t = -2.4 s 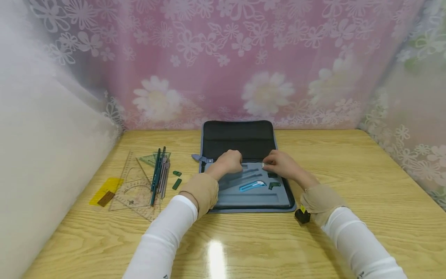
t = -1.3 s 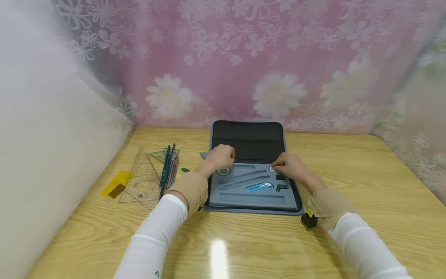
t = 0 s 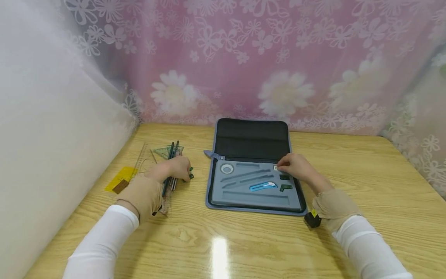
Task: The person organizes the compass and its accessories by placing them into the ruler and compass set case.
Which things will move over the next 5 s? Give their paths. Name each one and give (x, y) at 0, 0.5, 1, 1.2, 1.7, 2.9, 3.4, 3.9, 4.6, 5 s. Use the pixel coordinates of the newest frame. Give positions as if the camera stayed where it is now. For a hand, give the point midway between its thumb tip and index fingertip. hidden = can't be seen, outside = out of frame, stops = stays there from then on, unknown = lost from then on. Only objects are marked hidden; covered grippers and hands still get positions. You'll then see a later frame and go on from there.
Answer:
long green lead case: (191, 176) (202, 164) (227, 157) (234, 159) (246, 162) hidden (243, 166) stops
short green lead case: (191, 168) (191, 168) (191, 168) (191, 168) (191, 168) (191, 168) (191, 167) (191, 166) (202, 159) (224, 157)
left hand: (192, 177) (202, 166) (229, 159) (237, 160) (248, 163) (243, 164) (226, 159) (196, 167) (206, 162) (229, 157)

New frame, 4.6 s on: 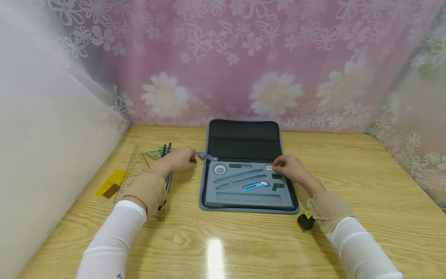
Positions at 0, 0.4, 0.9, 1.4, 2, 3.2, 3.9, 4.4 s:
short green lead case: (194, 160) (216, 158) (239, 163) (248, 164) (250, 166) (246, 166) stops
left hand: (199, 164) (221, 158) (242, 163) (248, 164) (250, 165) (237, 158) (180, 153) (161, 165)

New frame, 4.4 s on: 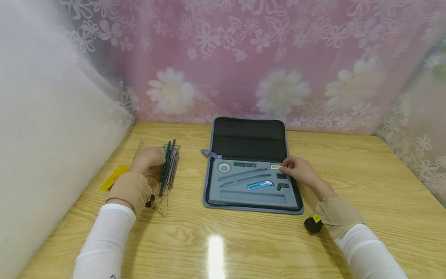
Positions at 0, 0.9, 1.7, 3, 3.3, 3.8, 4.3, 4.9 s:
green pencil: (166, 161) (170, 149) (250, 190) (254, 199) stops
left hand: (165, 161) (171, 158) (238, 187) (243, 197) (241, 195) (209, 165) (172, 166) (173, 163)

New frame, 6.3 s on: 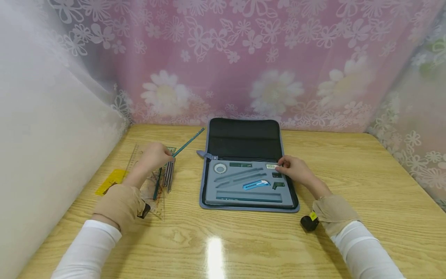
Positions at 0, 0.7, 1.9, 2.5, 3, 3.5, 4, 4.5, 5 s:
green pencil: (183, 147) (239, 179) (249, 196) stops
green pencil: (158, 179) (158, 179) (158, 179) (158, 179) (158, 179) (158, 179) (158, 179) (157, 178) (165, 163)
left hand: (178, 160) (220, 182) (233, 197) (229, 196) (228, 194) (206, 172) (165, 172) (164, 179) (164, 169)
right hand: (282, 166) (282, 167) (282, 168) (278, 195) (278, 198) (276, 197) (277, 197) stops

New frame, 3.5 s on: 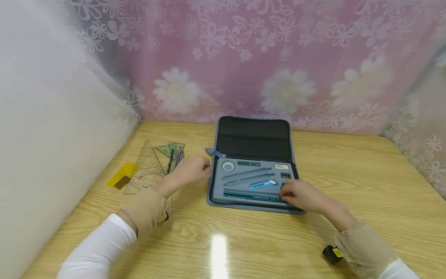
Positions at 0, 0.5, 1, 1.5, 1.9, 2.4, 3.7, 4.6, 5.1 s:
green pencil: (169, 165) (169, 165) (166, 170) (175, 156) (211, 166) (247, 189) (258, 193) stops
left hand: (214, 170) (173, 168) (172, 174) (173, 165) (207, 170) (236, 185) (252, 195) (233, 190) (233, 190)
right hand: (284, 198) (285, 198) (286, 198) (288, 198) (291, 197) (294, 196) (290, 196) stops

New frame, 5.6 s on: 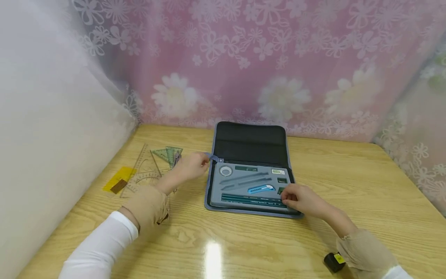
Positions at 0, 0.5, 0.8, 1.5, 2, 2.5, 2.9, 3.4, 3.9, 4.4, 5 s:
silver metal compass: (177, 159) (177, 159) (177, 159) (177, 159) (174, 167) (177, 167) (179, 160) (202, 159) (228, 164) (245, 175) (252, 179)
left hand: (214, 164) (172, 150) (165, 152) (179, 163) (180, 161) (187, 164) (186, 157) (208, 156) (234, 164) (250, 177) (258, 181)

